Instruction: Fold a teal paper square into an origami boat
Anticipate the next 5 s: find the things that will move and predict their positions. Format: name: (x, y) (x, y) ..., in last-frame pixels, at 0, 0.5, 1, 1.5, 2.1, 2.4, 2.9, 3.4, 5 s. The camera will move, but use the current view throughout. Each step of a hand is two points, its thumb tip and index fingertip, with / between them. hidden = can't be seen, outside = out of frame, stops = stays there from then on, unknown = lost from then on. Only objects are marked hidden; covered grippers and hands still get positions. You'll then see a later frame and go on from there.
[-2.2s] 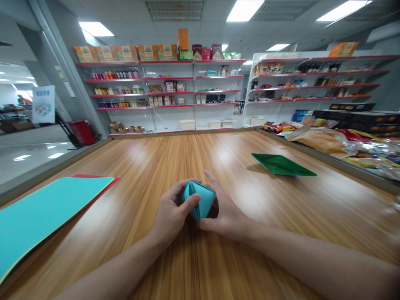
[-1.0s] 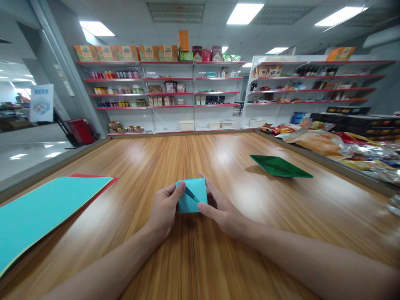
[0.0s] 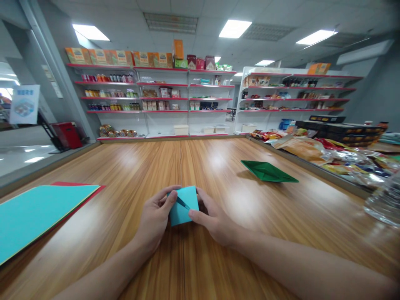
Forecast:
teal folded origami paper: (184, 205) (182, 205) (180, 205) (181, 208) (182, 231) (178, 230) (173, 233) (169, 249) outside
left hand: (177, 191)/(179, 188) (175, 188)/(184, 194) (174, 188)/(182, 199) (179, 195)/(182, 201) (181, 199)/(172, 220) (177, 192)/(167, 221) (176, 193)/(167, 218) (181, 197)/(164, 226) (205, 232)/(179, 264)
right hand: (187, 212)/(185, 199) (187, 213)/(184, 198) (185, 213)/(183, 202) (185, 211)/(187, 214) (185, 231)/(192, 236) (181, 228)/(195, 249) (173, 234)/(191, 252) (167, 267)/(186, 294) unknown

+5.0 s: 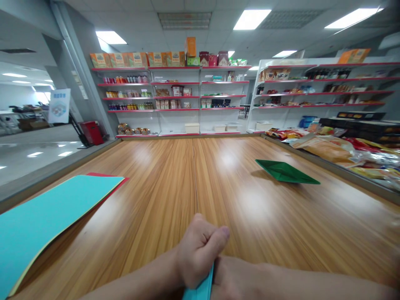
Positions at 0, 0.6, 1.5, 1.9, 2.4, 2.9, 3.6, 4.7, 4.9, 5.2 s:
teal folded origami paper: (201, 288) (201, 193) (197, 225) (202, 198) (207, 206) (199, 215) (196, 228) (204, 189) (196, 183) (194, 180)
left hand: (225, 221)/(202, 246) (194, 179)/(193, 193) (208, 196)/(190, 215) (192, 180)/(192, 203) (203, 194)/(198, 210) (195, 186)/(187, 209) (198, 186)/(188, 208) (203, 190)/(199, 213) (197, 186)/(196, 209) (194, 185)/(196, 203)

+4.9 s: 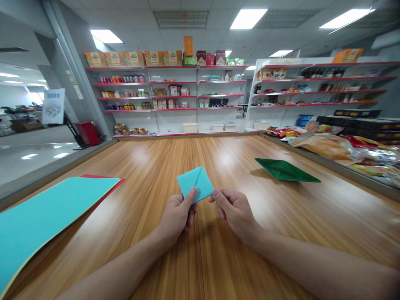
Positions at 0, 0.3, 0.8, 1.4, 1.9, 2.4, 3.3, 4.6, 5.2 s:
teal folded origami paper: (195, 184) (193, 181) (194, 184) (203, 192) (201, 192) (198, 199) (195, 204) (196, 202) (199, 203)
left hand: (196, 188)/(195, 211) (193, 187)/(196, 206) (198, 194)/(194, 212) (204, 201)/(195, 221) (200, 196)/(195, 215) (202, 194)/(198, 200) (203, 199)/(195, 204) (200, 199)/(195, 205) (202, 184)/(193, 202)
right hand: (214, 192)/(212, 206) (211, 196)/(211, 212) (213, 193)/(209, 205) (212, 196)/(220, 216) (209, 197)/(212, 218) (203, 205)/(217, 224) (202, 210)/(217, 229) (203, 204)/(209, 216) (202, 216)/(204, 237)

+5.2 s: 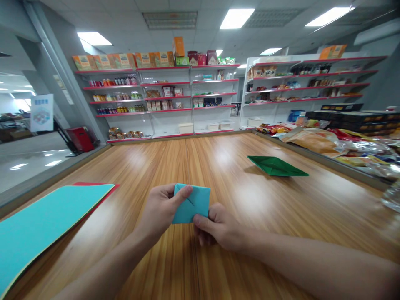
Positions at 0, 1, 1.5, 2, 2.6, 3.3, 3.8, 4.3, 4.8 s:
teal folded origami paper: (191, 204) (189, 205) (188, 227) (192, 196) (194, 205) (189, 207) (185, 198) (188, 206) (192, 211)
left hand: (192, 186)/(185, 204) (195, 200)/(181, 220) (180, 182)/(173, 207) (189, 195)/(190, 196) (196, 199)/(200, 201) (181, 188)/(179, 188) (167, 182)/(166, 186) (182, 190)/(180, 184) (194, 200)/(188, 195)
right hand: (193, 217)/(197, 237) (195, 205)/(210, 227) (189, 245)/(210, 254) (201, 196)/(201, 184) (200, 197)/(200, 203) (205, 186)/(206, 191) (208, 184)/(206, 189) (198, 199)/(197, 193) (196, 205)/(194, 196)

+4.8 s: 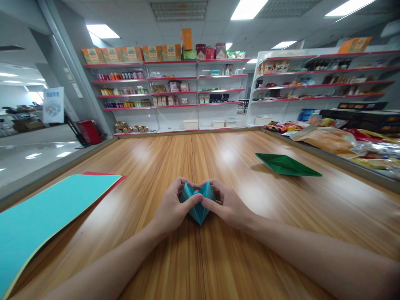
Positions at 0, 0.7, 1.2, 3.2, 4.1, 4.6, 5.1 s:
teal folded origami paper: (199, 204) (202, 200) (196, 196) (192, 223) (201, 228) (204, 217) (214, 188)
left hand: (201, 193)/(195, 188) (201, 190)/(203, 191) (187, 180)/(189, 180) (176, 177)/(179, 196) (198, 179)/(194, 203) (200, 183)/(202, 209) (202, 191)/(201, 215)
right hand: (203, 198)/(200, 190) (204, 193)/(206, 194) (213, 180)/(207, 187) (190, 232)/(203, 245) (200, 221)/(220, 247) (202, 199)/(212, 232) (218, 175)/(218, 194)

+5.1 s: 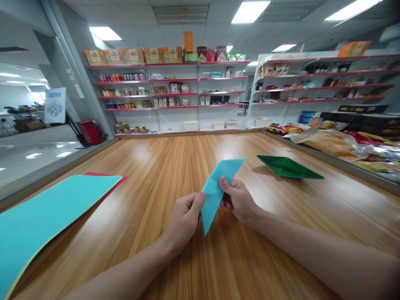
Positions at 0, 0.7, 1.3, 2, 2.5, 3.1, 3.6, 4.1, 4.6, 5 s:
teal folded origami paper: (216, 190) (200, 232) (198, 240) (202, 240) (212, 242) (213, 237) (203, 236) (204, 224) (209, 223) (204, 210)
left hand: (205, 193)/(204, 217) (199, 184)/(195, 207) (207, 187)/(199, 212) (209, 189)/(203, 219) (212, 192)/(204, 217) (205, 191)/(196, 216) (200, 183)/(196, 213) (201, 185)/(195, 212) (199, 179)/(194, 208) (193, 177)/(191, 206)
right hand: (220, 176)/(221, 196) (197, 210)/(215, 239) (214, 183)/(223, 210) (215, 186)/(223, 213) unknown

